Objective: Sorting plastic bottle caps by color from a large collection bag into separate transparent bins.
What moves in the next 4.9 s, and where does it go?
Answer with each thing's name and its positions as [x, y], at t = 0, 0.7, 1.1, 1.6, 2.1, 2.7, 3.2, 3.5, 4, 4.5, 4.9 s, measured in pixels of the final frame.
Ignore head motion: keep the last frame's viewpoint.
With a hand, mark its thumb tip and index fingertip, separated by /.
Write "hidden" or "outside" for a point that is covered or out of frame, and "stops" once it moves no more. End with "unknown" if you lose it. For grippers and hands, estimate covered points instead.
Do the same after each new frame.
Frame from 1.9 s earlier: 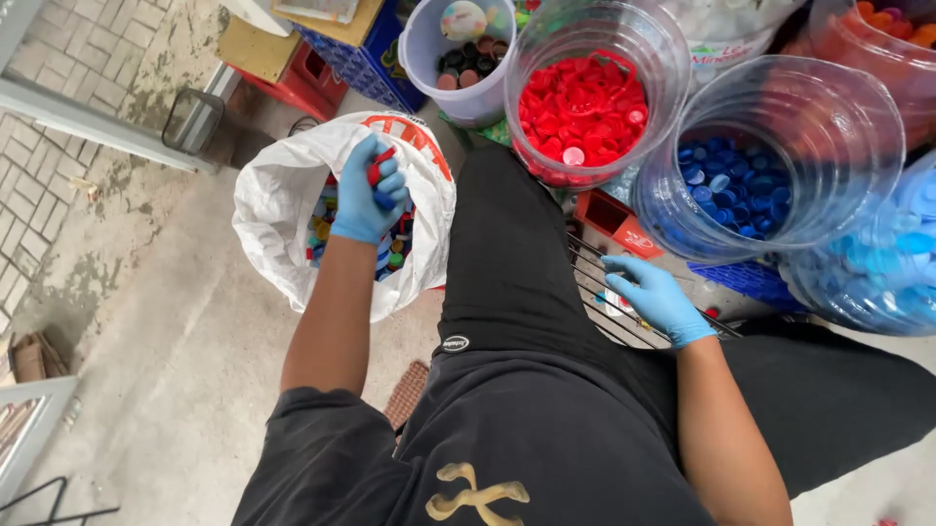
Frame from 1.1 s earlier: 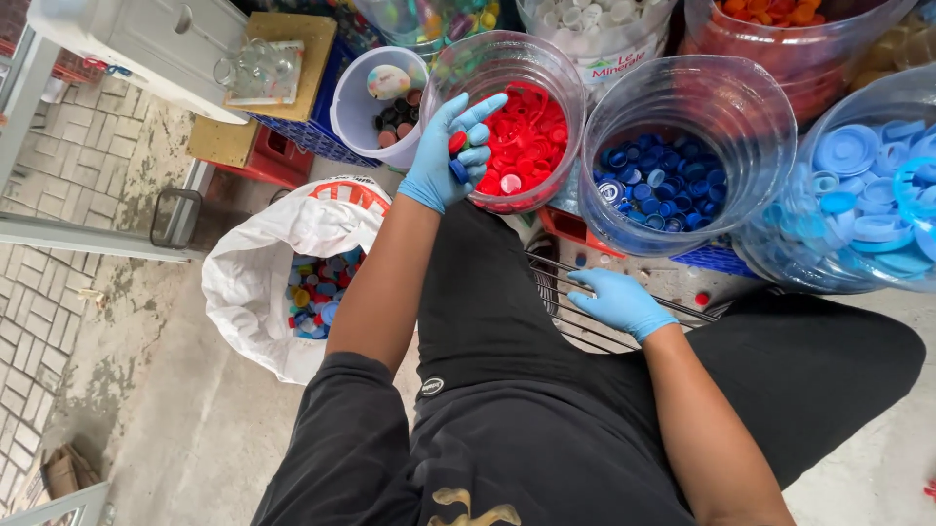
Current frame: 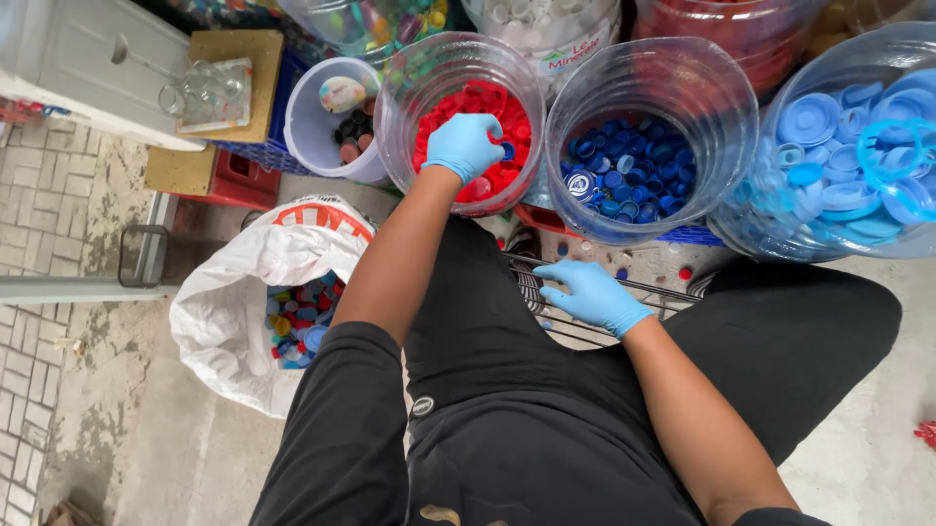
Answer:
handful of red and blue bottle caps: hidden hidden [537, 114] [484, 115] [454, 118] hidden hidden hidden hidden hidden hidden
dark blue bottle cap: [506, 150] [516, 76] hidden hidden hidden hidden hidden hidden hidden hidden hidden
green bottle cap: hidden hidden hidden hidden hidden [542, 114] [578, 120] [466, 28] outside hidden hidden
left hand: [500, 155]/[501, 139] [508, 77]/[498, 89] [563, 33]/[571, 103] [483, 58]/[506, 87] [467, 125]/[474, 118] [532, 138]/[560, 99] [585, 149]/[605, 103] [478, 79]/[492, 58] outside [330, 30]/outside [283, 244]/[261, 232]
right hand: [543, 289]/[536, 273] [541, 291]/[529, 272] [543, 289]/[534, 269] [543, 291]/[538, 272] [545, 295]/[539, 275] [543, 298]/[542, 276] [545, 297]/[544, 275] [549, 298]/[544, 274] [554, 295]/[550, 275] stops

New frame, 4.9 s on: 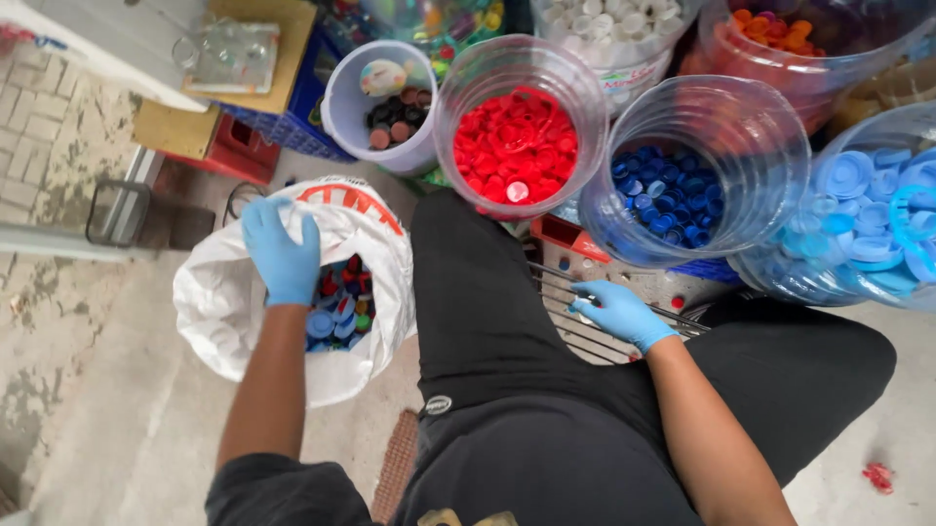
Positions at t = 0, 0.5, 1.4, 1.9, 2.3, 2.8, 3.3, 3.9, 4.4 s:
handful of mixed bottle caps: hidden hidden [332, 280] [323, 302] [314, 310] [311, 308] [452, 248] [486, 245] [482, 243]
large light blue cap: hidden hidden hidden hidden [333, 329] [325, 329] [448, 287] [490, 280] [490, 278]
left hand: [306, 217]/[287, 201] [382, 290]/[337, 265] [346, 280]/[333, 273] [316, 284]/[307, 294] [300, 293]/[297, 308] [301, 288]/[288, 304] [469, 224]/[453, 219] [502, 211]/[487, 208] [502, 211]/[483, 207]
right hand: [572, 305]/[570, 289] [581, 288]/[575, 277] [584, 285]/[579, 277] [583, 289]/[578, 281] [580, 297]/[572, 289] [580, 287]/[573, 280] [510, 267]/[503, 230] [520, 181]/[519, 162] [485, 247]/[477, 204]

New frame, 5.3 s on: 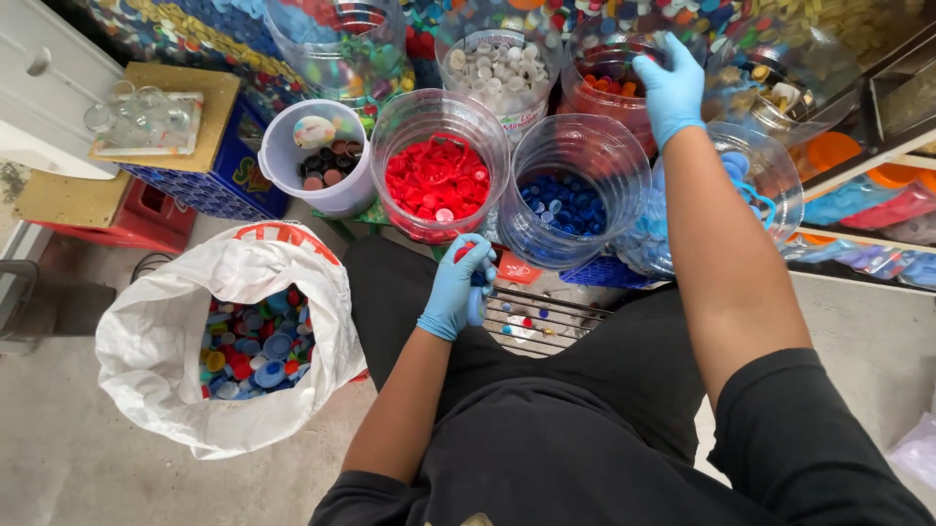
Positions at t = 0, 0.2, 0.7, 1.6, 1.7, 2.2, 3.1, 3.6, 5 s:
handful of mixed bottle caps: [474, 269] [479, 275] [490, 272] [491, 270] [489, 267] [483, 265] [486, 274] [497, 271] [496, 272]
large light blue cap: [475, 305] [475, 305] [487, 304] [489, 305] [488, 303] [485, 301] [485, 311] [495, 308] [497, 302]
left hand: [489, 239]/[487, 250] [483, 237]/[487, 247] [492, 228]/[502, 240] [492, 234]/[507, 246] [485, 233]/[504, 241] [477, 236]/[492, 241] [482, 243]/[499, 250] [494, 239]/[511, 246] [496, 241]/[508, 241]
right hand: [638, 57]/[668, 31] [612, 88]/[610, 74] [489, 270]/[473, 236] [580, 157]/[599, 114] [534, 201]/[535, 183] [497, 266]/[495, 261] [741, 151]/[749, 144] [535, 261]/[532, 229] unknown

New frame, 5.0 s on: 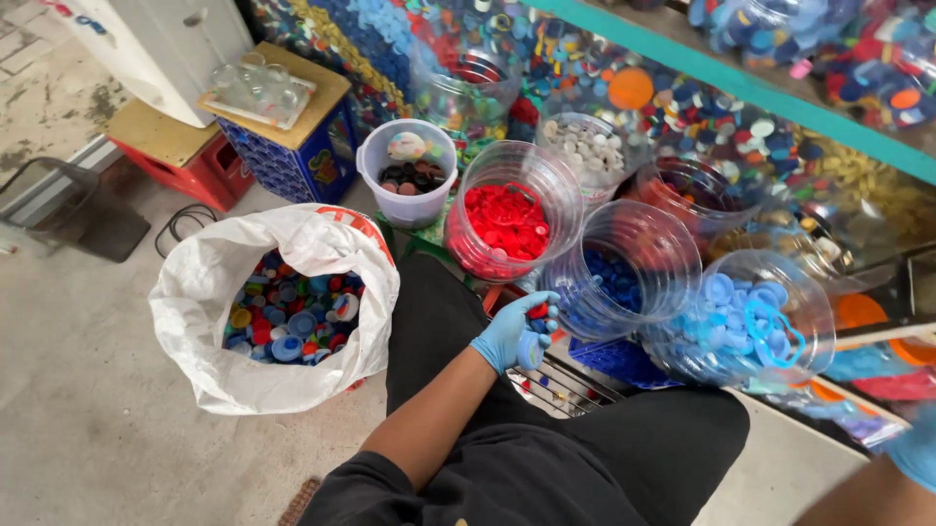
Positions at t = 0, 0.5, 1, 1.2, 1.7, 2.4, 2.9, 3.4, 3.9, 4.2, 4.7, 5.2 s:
handful of mixed bottle caps: [538, 321] [543, 322] [533, 325] [534, 326] [533, 312] [535, 294] [529, 292] [512, 312] [501, 317] [500, 316] [532, 329] [568, 334]
large light blue cap: [531, 349] [536, 350] [519, 354] [519, 356] [525, 344] [546, 345] [545, 349] [571, 265] [546, 177] [552, 196] [812, 246] [716, 304]
thin metal tool: hidden hidden [917, 286] [830, 281] [674, 286] hidden hidden hidden hidden hidden hidden hidden
small red bottle cap: hidden hidden hidden hidden hidden hidden [549, 345] [578, 260] hidden hidden hidden hidden
left hand: [548, 293]/[558, 297] [556, 294]/[565, 299] [548, 296]/[554, 305] [549, 296]/[555, 305] [540, 283]/[548, 288] [526, 262]/[536, 268] [518, 264]/[527, 266] [506, 286]/[514, 288] [495, 293]/[503, 295] [496, 291]/[503, 291] [535, 296]/[539, 314] [593, 338]/[574, 345]

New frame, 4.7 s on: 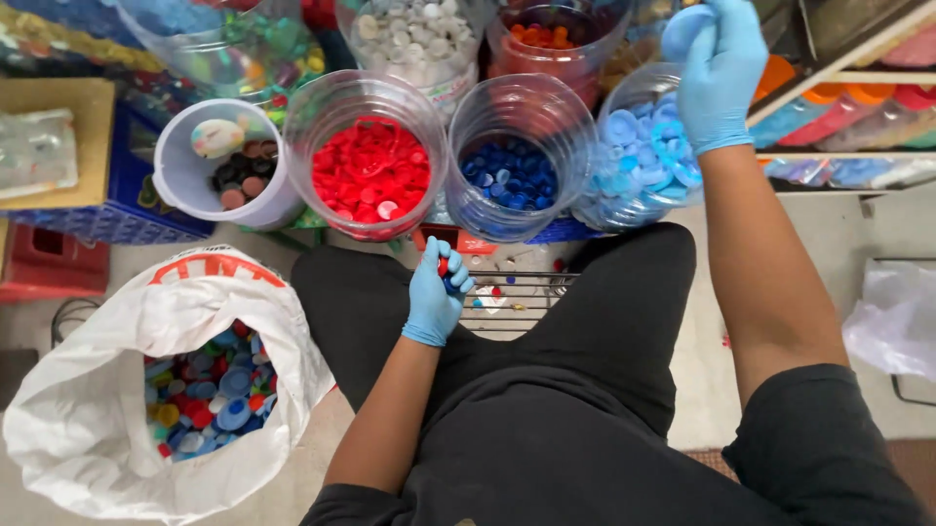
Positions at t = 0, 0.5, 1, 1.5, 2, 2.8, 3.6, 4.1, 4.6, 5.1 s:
handful of mixed bottle caps: [446, 273] [478, 266] [494, 260] [491, 265] [420, 287] [455, 272] hidden hidden hidden hidden
large light blue cap: [687, 34] [618, 144] stops
red bottle cap: hidden [476, 261] [493, 258] [499, 244] [403, 128] hidden hidden hidden hidden hidden
red bottle cap: hidden hidden hidden [488, 267] [418, 273] [454, 257] [407, 159] hidden hidden hidden
dark blue bottle cap: hidden hidden hidden hidden [423, 307] [457, 289] [408, 285] [400, 253] [422, 252] [456, 271]
left hand: [433, 238]/[445, 256] [505, 256]/[489, 274] [529, 275]/[516, 257] [524, 271]/[506, 264] [427, 271]/[428, 276] [429, 236]/[471, 253] [383, 251]/[407, 227] [406, 263]/[394, 239] [421, 250]/[412, 237] [458, 266]/[452, 254]
right hand: [716, 24]/outside [722, 104]/[723, 59] [493, 269]/[484, 247] [499, 249]/[493, 227] [415, 135]/[406, 100] [459, 272]/[440, 243] [406, 165]/[394, 152] [387, 190]/[357, 172] [420, 270]/[413, 239] [454, 281]/[443, 259]

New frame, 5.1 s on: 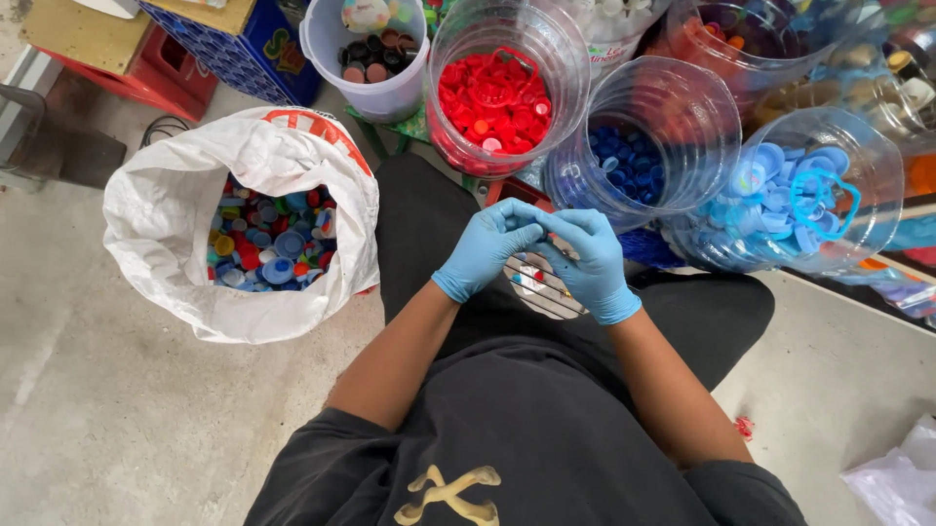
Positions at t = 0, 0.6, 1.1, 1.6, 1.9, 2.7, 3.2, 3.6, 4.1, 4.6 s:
dark blue bottle cap: [543, 229] [545, 245] [538, 221] [535, 214] [506, 202] [448, 190] [474, 137] [677, 144] hidden hidden
white cap liner: hidden hidden [552, 236] [581, 253] [608, 215] outside hidden hidden hidden hidden
left hand: [545, 226]/[544, 212] [545, 234]/[548, 222] [536, 212]/[547, 201] [541, 191]/[548, 211] [500, 171]/[519, 197] [425, 159]/[464, 178] [505, 141]/[494, 137] [694, 163]/[683, 117] [345, 230]/[351, 240] [297, 273]/[292, 272]
right hand: [536, 238]/[539, 211] [539, 253]/[551, 250] [545, 237]/[556, 235] [557, 238]/[568, 247] [606, 207]/[606, 214] outside [633, 36]/[622, 17] [603, 252]/[585, 253] [546, 268]/[540, 268] [531, 282]/[524, 274]

